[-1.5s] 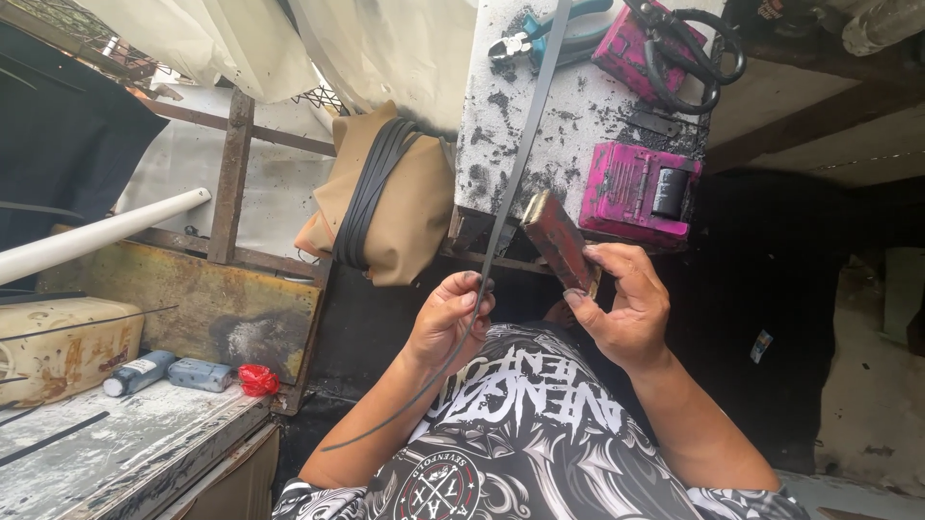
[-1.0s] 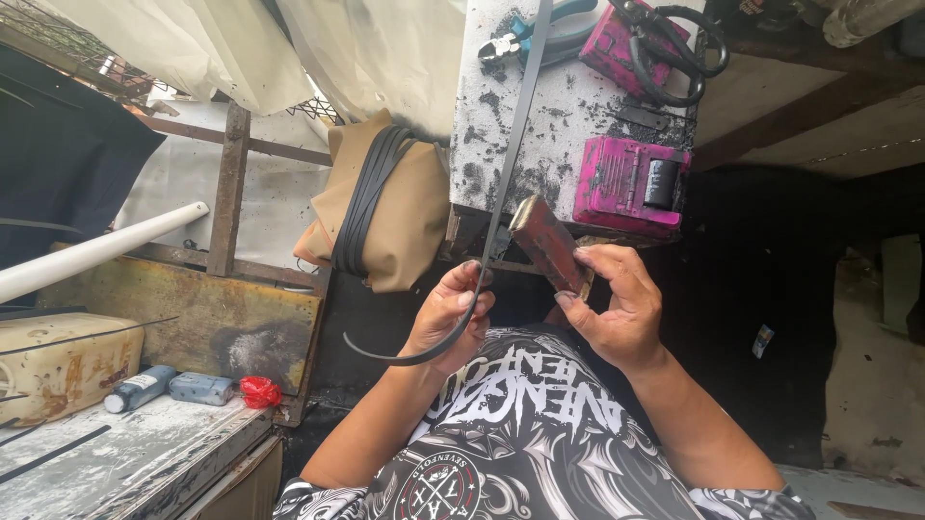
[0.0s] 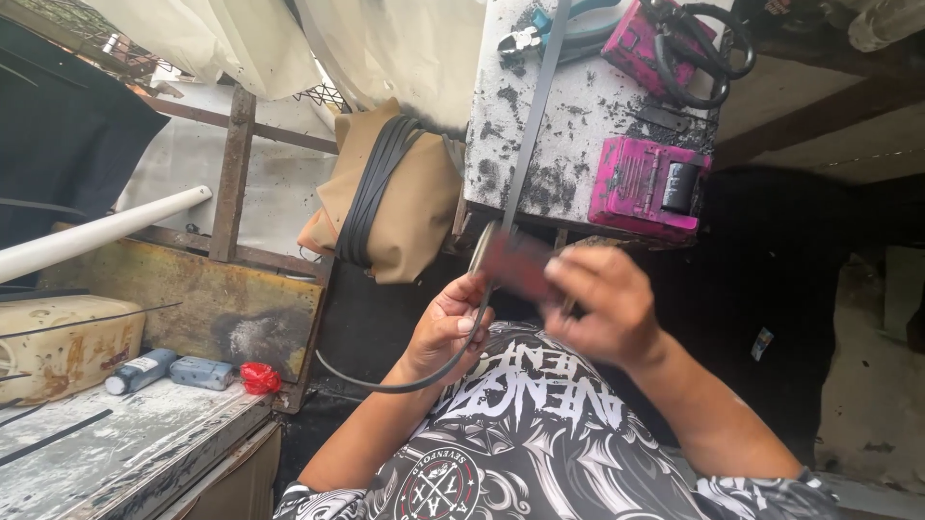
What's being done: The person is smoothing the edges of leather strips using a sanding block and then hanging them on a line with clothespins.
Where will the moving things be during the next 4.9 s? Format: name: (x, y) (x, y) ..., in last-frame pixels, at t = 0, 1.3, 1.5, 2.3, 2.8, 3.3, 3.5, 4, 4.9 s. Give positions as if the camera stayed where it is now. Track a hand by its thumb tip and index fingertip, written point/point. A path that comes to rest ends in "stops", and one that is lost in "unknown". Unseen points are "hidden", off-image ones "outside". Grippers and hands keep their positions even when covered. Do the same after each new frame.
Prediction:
reddish-brown sanding block: (522, 267) (557, 246) (515, 314) (558, 221) (565, 229) (538, 246) (526, 259) (563, 217) (536, 237)
long black leather strip: (515, 195) (523, 188) (512, 215) (509, 222) (498, 220) (491, 281) (485, 290) (503, 245) (493, 275)
left hand: (469, 326)/(486, 274) (485, 317)/(494, 258) (483, 318)/(496, 262) (475, 310)/(483, 283) (485, 298)/(490, 268) (483, 316)/(493, 271) (475, 327)/(485, 269) (479, 311)/(489, 270) (478, 313)/(490, 272)
right hand: (543, 315)/(549, 281) (569, 288)/(587, 251) (550, 329)/(551, 296) (572, 264)/(586, 227) (577, 273)/(594, 234) (552, 311)/(552, 276) (553, 297)/(552, 269) (577, 261)/(594, 226) (551, 300)/(548, 268)

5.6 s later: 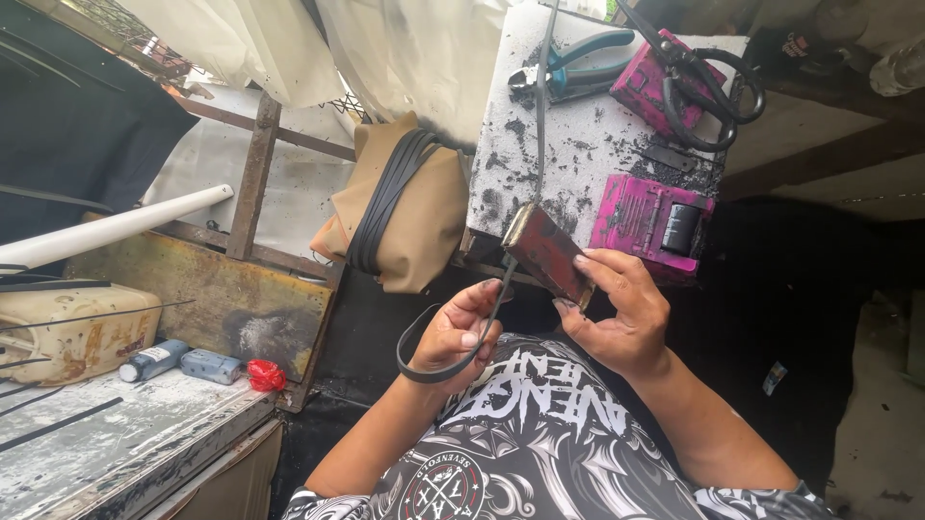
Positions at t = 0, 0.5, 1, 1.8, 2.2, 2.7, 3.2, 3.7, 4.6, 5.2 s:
reddish-brown sanding block: (548, 256) (508, 325) (491, 343) (527, 300) (521, 300) (537, 271) (554, 253) (552, 267) (547, 276) (528, 310)
long black leather strip: (504, 285) (504, 279) (494, 289) (483, 343) (480, 344) (494, 302) (507, 294) (502, 303) (504, 316) (483, 357)
right hand: (560, 297)/(579, 262) (539, 340)/(539, 313) (528, 355)/(527, 324) (553, 324)/(561, 295) (545, 341)/(543, 315) (550, 334)/(552, 301) (573, 291)/(581, 260) (562, 321)/(566, 292) (565, 321)/(566, 292) (549, 350)/(547, 327)

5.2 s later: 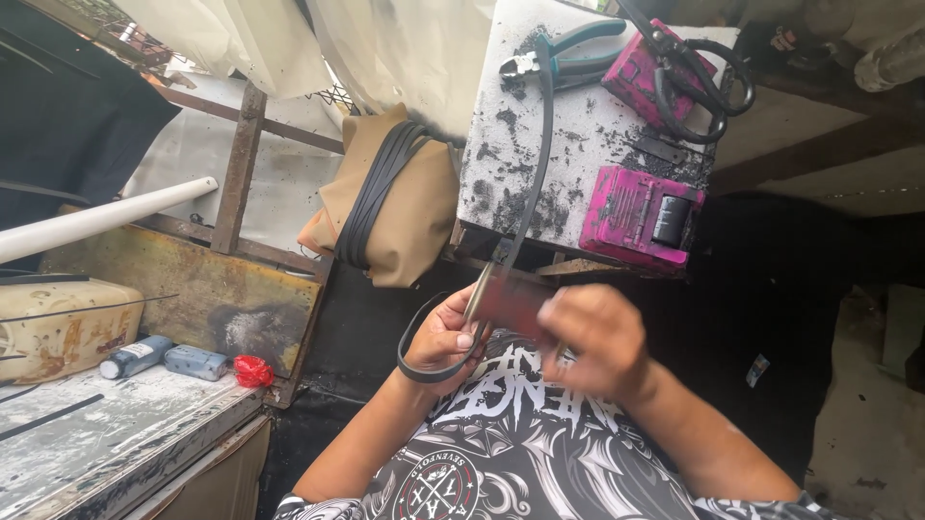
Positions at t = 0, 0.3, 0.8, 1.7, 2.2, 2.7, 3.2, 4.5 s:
reddish-brown sanding block: (517, 303) (547, 265) (517, 311) (511, 325) (526, 286) (515, 324) (502, 346) (538, 277)
long black leather strip: (473, 351) (498, 298) (468, 352) (453, 359) (482, 336) (463, 365) (443, 374) (475, 338)
left hand: (471, 344)/(493, 281) (475, 333)/(491, 293) (479, 331)/(496, 276) (475, 334)/(494, 283) (486, 325)/(496, 275) (480, 340)/(495, 283) (479, 346)/(495, 289) (481, 322)/(489, 294)
right hand: (539, 343)/(537, 321) (563, 302)/(569, 274) (540, 349)/(540, 322) (541, 346)/(542, 316) (550, 323)/(553, 296) (544, 347)/(547, 317) (539, 357)/(533, 340) (552, 314)/(555, 286)

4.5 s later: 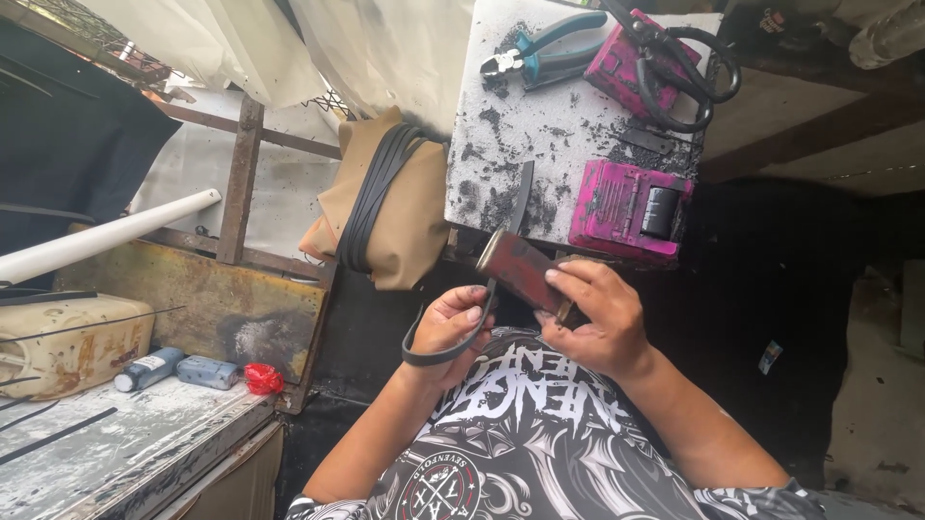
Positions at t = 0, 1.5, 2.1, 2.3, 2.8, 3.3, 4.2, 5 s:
reddish-brown sanding block: (528, 274) (523, 291) (501, 345) (515, 314) (540, 282) (547, 274) (538, 122) (538, 122)
long black leather strip: (470, 338) (465, 356) (431, 367) (454, 368) (458, 371) (460, 369) (399, 380) (552, 369)
left hand: (475, 321)/(483, 293) (473, 336)/(487, 280) (479, 330)/(490, 285) (476, 339)/(491, 283) (469, 356)/(494, 295) (468, 355)/(492, 293) (475, 347)/(482, 293) (517, 387)/(522, 365)
right hand: (543, 311)/(544, 283) (544, 326)/(542, 299) (536, 353)/(528, 330) (541, 348)/(537, 323) (552, 339)/(555, 304) (560, 328)/(560, 298) (512, 260)/(500, 235) (531, 388)/(533, 371)

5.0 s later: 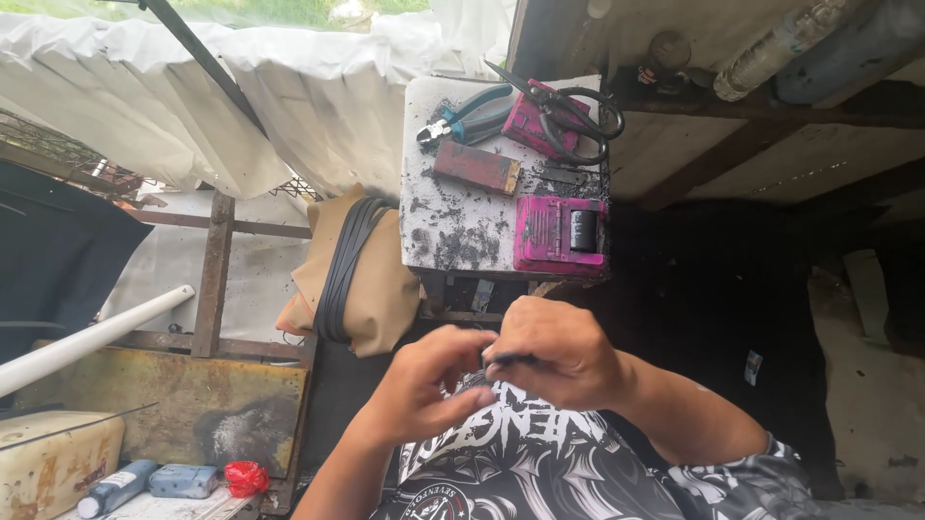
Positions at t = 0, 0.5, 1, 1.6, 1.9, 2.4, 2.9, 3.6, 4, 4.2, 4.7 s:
long black leather strip: (510, 358) (386, 269) (518, 268) (665, 316) (600, 254) (589, 185) (576, 191) (608, 142) (597, 159) (596, 166) (584, 168)
left hand: (486, 385)/(488, 367) (305, 224)/(317, 229) (273, 158)/(282, 161) (624, 342)/(657, 277) (538, 238)/(538, 228) (407, 140)/(405, 134) (542, 187)/(553, 150) (561, 156)/(565, 152) (576, 174)/(592, 172) (579, 179)/(595, 178) (561, 174)/(577, 175)
right hand: (490, 372)/(489, 354) (539, 382)/(525, 370) (754, 444)/(752, 407) (743, 391)/(751, 344) (735, 340)/(742, 306) (810, 259)/(792, 234) (741, 232)/(722, 229) (641, 219)/(632, 204) (597, 215)/(602, 206) (591, 216)/(596, 209) (585, 215)/(591, 212)

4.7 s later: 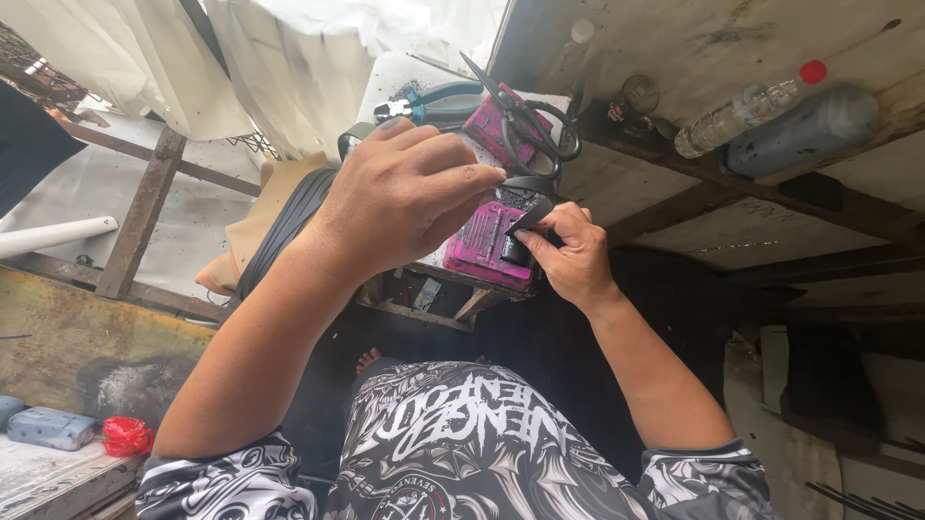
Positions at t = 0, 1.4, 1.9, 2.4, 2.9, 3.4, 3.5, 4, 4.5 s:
long black leather strip: (523, 181) (422, 208) (381, 200) (386, 201) (395, 201) (521, 237) (523, 239) (544, 247) (573, 263)
left hand: (489, 176)/(502, 180) (388, 206)/(394, 185) (495, 229)/(500, 226) (495, 227)/(501, 227) (501, 228)/(506, 228) (501, 229)/(507, 230) stops
right hand: (522, 231)/(528, 229) (519, 236)/(513, 239) (521, 236)/(519, 242) (539, 239)/(537, 245) (574, 246)/(574, 258) (631, 267)/(632, 280) (644, 273)/(645, 283) (715, 303)/(710, 308) (773, 332)/(770, 335)

